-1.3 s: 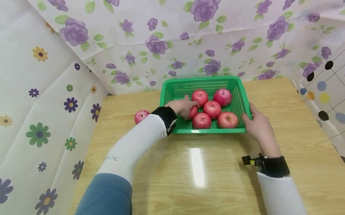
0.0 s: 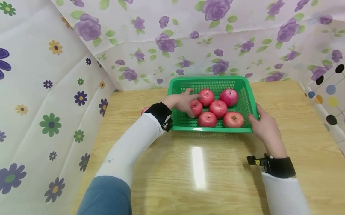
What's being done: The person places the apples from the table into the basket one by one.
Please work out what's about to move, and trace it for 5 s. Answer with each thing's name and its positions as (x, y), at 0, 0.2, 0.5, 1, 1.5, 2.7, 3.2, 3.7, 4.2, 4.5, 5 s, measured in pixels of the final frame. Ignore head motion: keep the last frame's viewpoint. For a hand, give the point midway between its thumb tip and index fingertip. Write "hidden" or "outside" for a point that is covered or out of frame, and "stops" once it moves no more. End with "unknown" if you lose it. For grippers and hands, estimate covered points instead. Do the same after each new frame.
pinkish-red apple: (145, 135) (145, 135) (145, 135) (145, 135) (145, 135) (144, 133) (145, 134) (145, 133) (145, 130) (149, 117) (172, 92)
left hand: (195, 106) (195, 104) (187, 98) (157, 99) (144, 126) (152, 132) (151, 133) (151, 132) (152, 128) (156, 116) (175, 96)

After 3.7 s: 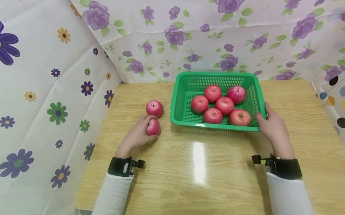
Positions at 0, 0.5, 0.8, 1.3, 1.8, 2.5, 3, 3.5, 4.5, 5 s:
pinkish-red apple: (153, 127) (153, 124) (159, 111) (181, 89) (192, 83) (194, 88) (194, 91) (194, 92) stops
left hand: (156, 126) (158, 122) (162, 111) (182, 91) (193, 86) (194, 92) (194, 94) stops

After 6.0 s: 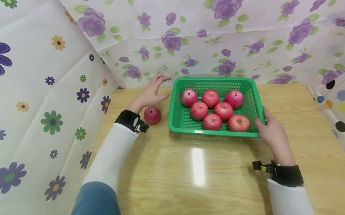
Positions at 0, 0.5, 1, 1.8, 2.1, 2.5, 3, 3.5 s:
pinkish-red apple: (153, 115) (153, 115) (153, 115) (154, 115) (153, 113) (158, 104) (184, 111) hidden
left hand: (168, 87) (154, 101) (158, 112) (158, 116) (157, 113) (162, 103) (189, 111) unknown

